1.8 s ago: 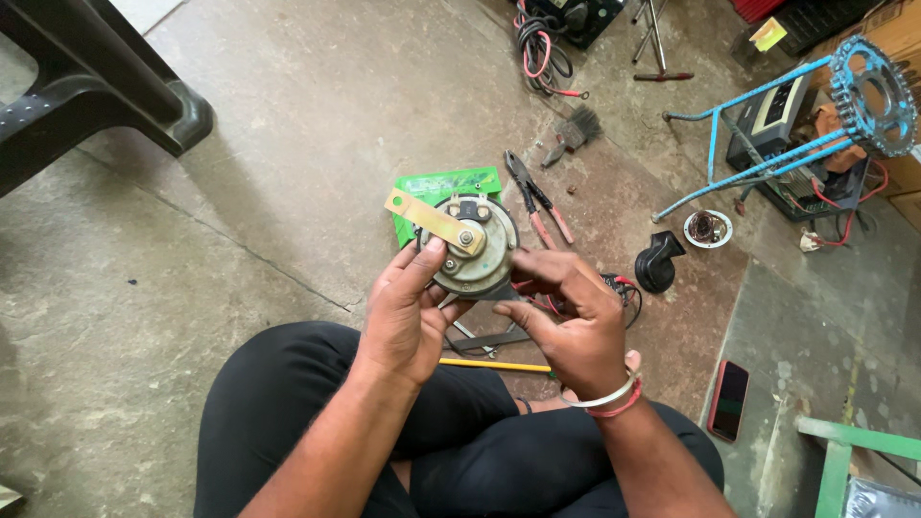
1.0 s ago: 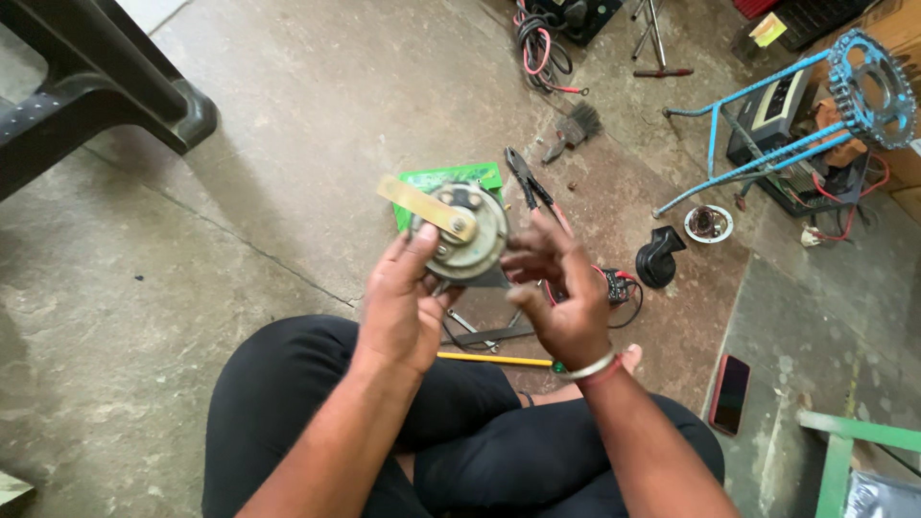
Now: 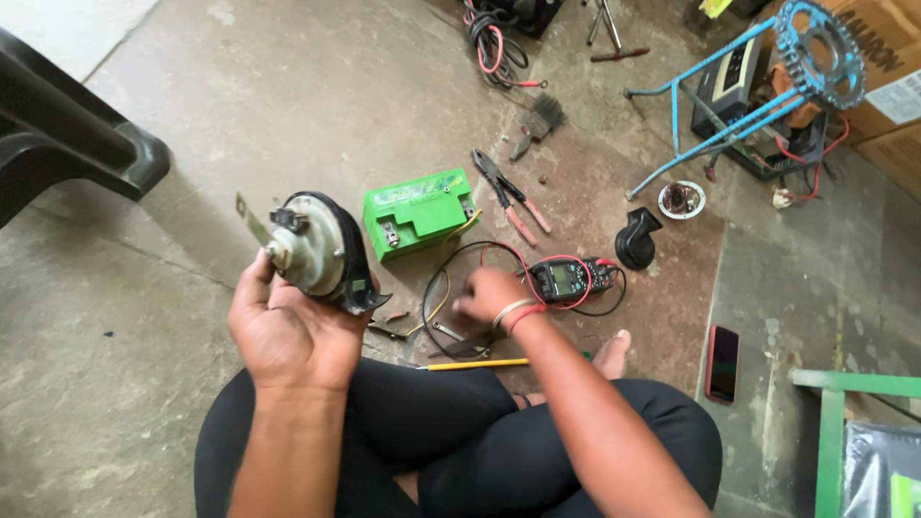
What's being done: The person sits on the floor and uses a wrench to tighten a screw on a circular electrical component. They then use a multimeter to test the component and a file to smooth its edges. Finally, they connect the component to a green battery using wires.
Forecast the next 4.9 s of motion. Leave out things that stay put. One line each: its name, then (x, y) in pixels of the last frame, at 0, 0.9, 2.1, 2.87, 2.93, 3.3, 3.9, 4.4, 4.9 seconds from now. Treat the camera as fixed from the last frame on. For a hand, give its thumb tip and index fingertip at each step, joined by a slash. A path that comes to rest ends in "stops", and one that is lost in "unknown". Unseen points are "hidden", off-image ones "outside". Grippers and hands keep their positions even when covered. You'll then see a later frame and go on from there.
round metal horn with brass bracket: (317, 249) (475, 296) (488, 319) stops
left hand: (264, 253)/(303, 220) (483, 305)/(469, 264) (508, 329)/(481, 284) (512, 327)/(477, 283) stops
right hand: (457, 306)/(473, 295) (462, 195)/(462, 187) (510, 300)/(508, 294) (508, 297)/(507, 290) (507, 299)/(511, 293) (500, 294)/(507, 286) stops

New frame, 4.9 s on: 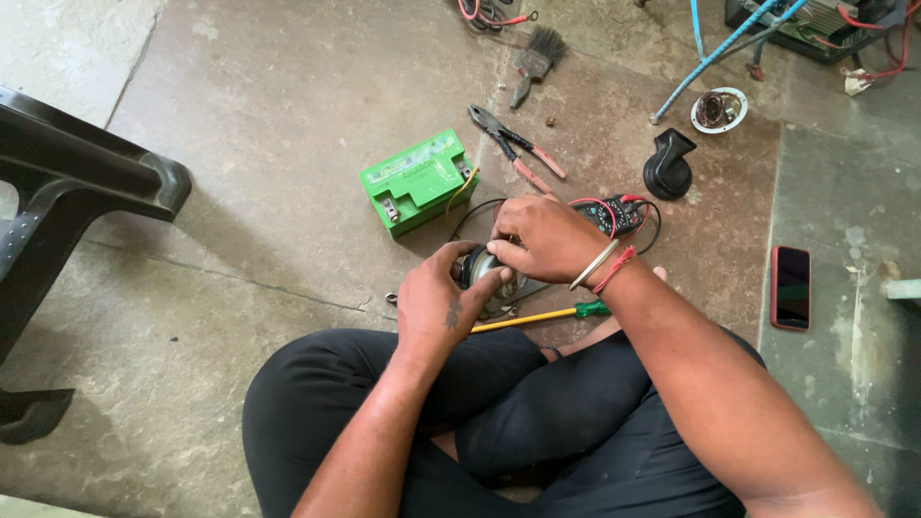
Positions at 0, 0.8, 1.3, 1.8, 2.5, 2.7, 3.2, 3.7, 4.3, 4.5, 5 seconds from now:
right hand: (492, 250)/(503, 243) (496, 250)/(506, 242) (498, 249)/(507, 243) (501, 256)/(509, 247) (506, 256)/(510, 249) (507, 252)/(511, 249) (505, 253)/(507, 247) (516, 252)/(509, 244) (509, 251)/(511, 241) stops

